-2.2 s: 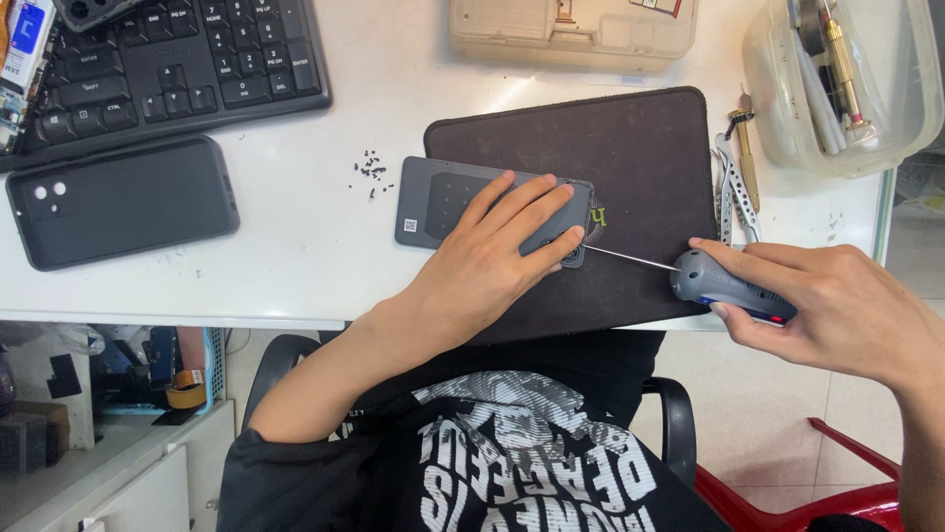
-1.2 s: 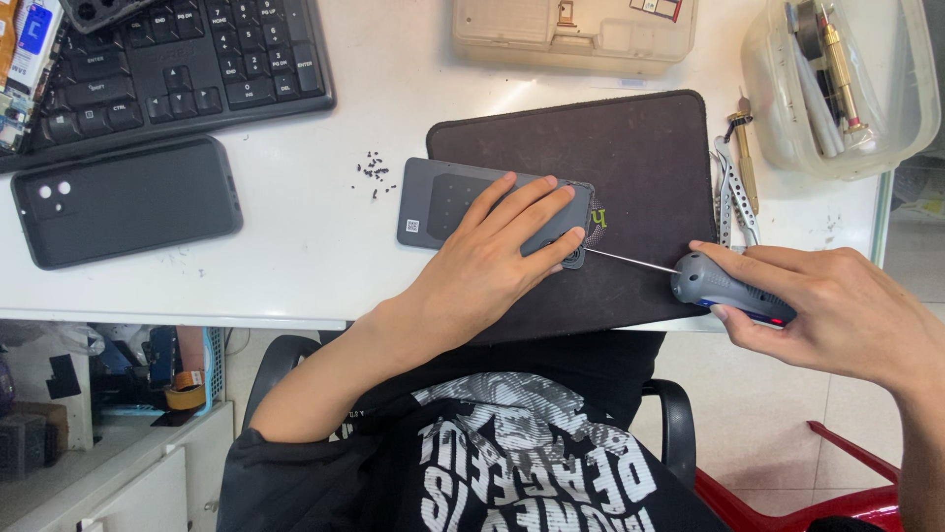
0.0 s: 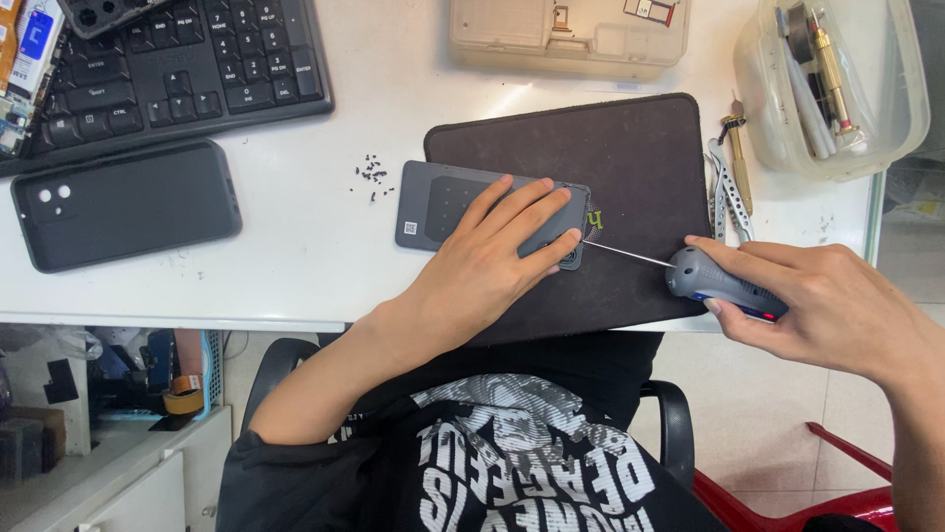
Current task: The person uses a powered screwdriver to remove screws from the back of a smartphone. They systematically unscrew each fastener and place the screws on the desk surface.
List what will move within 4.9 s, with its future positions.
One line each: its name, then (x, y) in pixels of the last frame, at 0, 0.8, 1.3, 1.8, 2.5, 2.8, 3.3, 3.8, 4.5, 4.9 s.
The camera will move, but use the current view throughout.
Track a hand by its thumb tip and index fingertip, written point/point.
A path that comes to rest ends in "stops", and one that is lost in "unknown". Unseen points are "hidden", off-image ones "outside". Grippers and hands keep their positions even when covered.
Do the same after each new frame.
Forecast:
gray powered screwdriver: (712, 279) (718, 280) (713, 279) (709, 277) (716, 276) (715, 303) (682, 323) (692, 331) (698, 317) (698, 315)
gray smartphone back: (492, 214) (493, 215) (492, 215) (492, 215) (494, 216) (500, 219) (516, 232) stops
tiny black screw: hidden hidden hidden hidden (594, 234) (595, 256) (585, 264) (423, 162) (368, 158) hidden
right hand: (714, 313)/(695, 245) (718, 313)/(700, 241) (716, 314)/(695, 242) (711, 309)/(690, 239) (715, 310)/(694, 238) (718, 328)/(701, 266) (677, 345)/(669, 278) (685, 342)/(683, 284) (699, 331)/(696, 275) (697, 329)/(693, 273)

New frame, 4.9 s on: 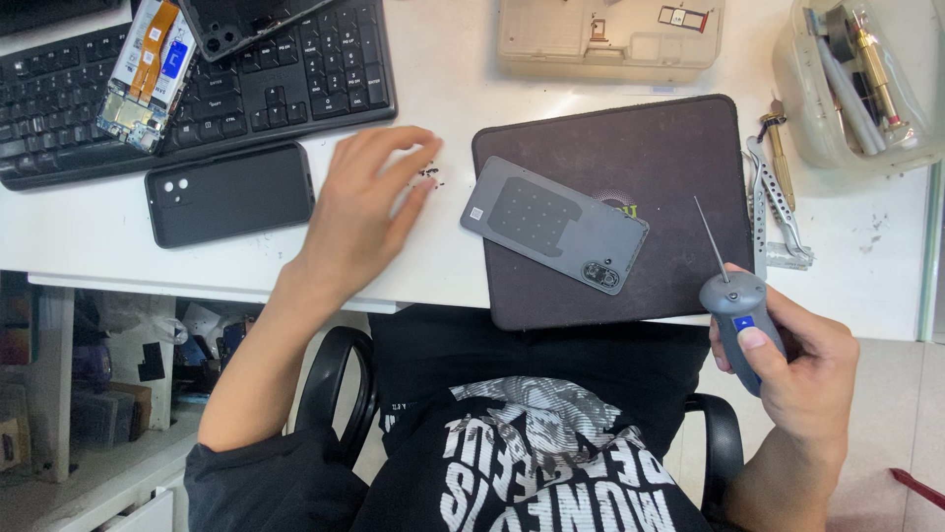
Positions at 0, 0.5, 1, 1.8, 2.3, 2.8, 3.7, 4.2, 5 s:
gray powered screwdriver: (738, 312) (769, 285) stops
gray smartphone back: (554, 225) (557, 196) stops
left hand: (440, 192)/(443, 151) (582, 253)/(612, 194) (603, 261)/(631, 207) (602, 260)/(633, 213) stops
right hand: (736, 324)/(734, 272) (769, 318)/(767, 236) (774, 323)/(763, 249) (763, 321)/(749, 250) (771, 322)/(754, 250) stops

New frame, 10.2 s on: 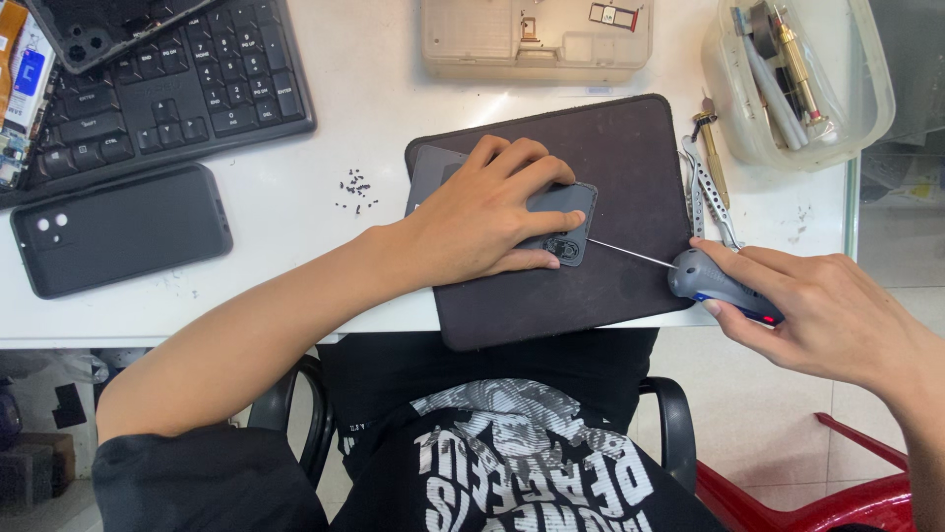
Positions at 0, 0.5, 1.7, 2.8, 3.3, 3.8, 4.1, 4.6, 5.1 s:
gray powered screwdriver: (712, 281) (712, 277) (712, 275) (714, 274) (713, 271) (713, 271) (714, 275) (712, 272) (684, 311)
left hand: (553, 273)/(578, 225) (552, 273)/(577, 226) (553, 273)/(577, 226) (555, 274)/(579, 226) (555, 274)/(579, 226) (559, 274)/(581, 227) (556, 273)/(578, 227) (554, 274)/(579, 226) (583, 277)/(577, 226)
right hand: (710, 312)/(698, 244) (710, 303)/(696, 238) (707, 306)/(704, 238) (709, 306)/(703, 240) (705, 300)/(697, 234) (707, 301)/(699, 236) (707, 304)/(701, 238) (706, 302)/(702, 233) (684, 336)/(678, 271)

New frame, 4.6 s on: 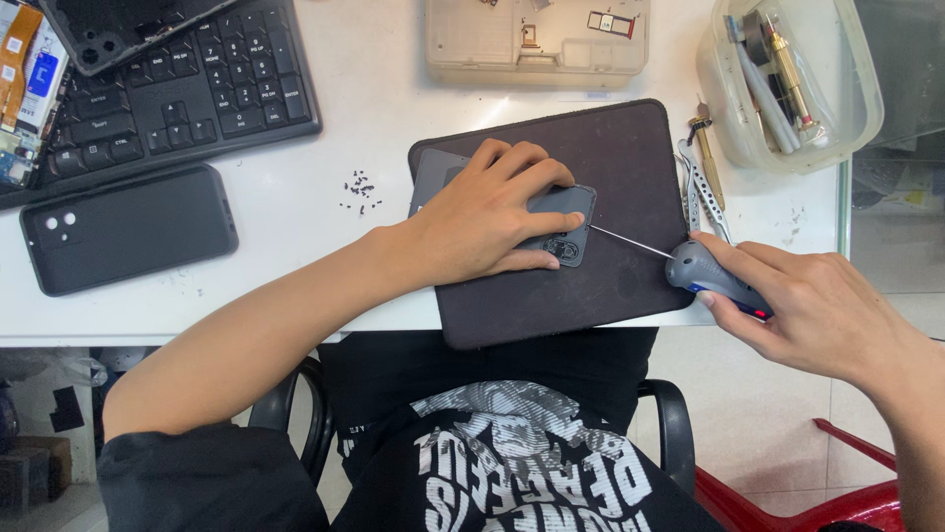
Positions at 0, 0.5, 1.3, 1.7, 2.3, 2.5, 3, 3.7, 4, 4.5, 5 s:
gray powered screwdriver: (709, 273) (681, 311) (636, 343) (663, 325) (665, 324) (695, 311) (718, 289) (708, 283) stops
tiny black screw: (591, 225) (592, 240) (400, 173) (357, 171) (352, 167) hidden hidden hidden hidden hidden hidden
left hand: (554, 274)/(578, 227) (582, 275)/(576, 225) (376, 181)/(405, 183) (349, 197)/(356, 172) (348, 198)/(351, 170) (434, 241)/(440, 199) (569, 276)/(592, 214) (572, 273)/(579, 235) stops
right hand: (702, 302)/(699, 235) (681, 335)/(675, 272) (640, 361)/(622, 299) (664, 341)/(654, 284) (667, 339)/(657, 283) (694, 328)/(690, 277) (711, 318)/(704, 243) stops

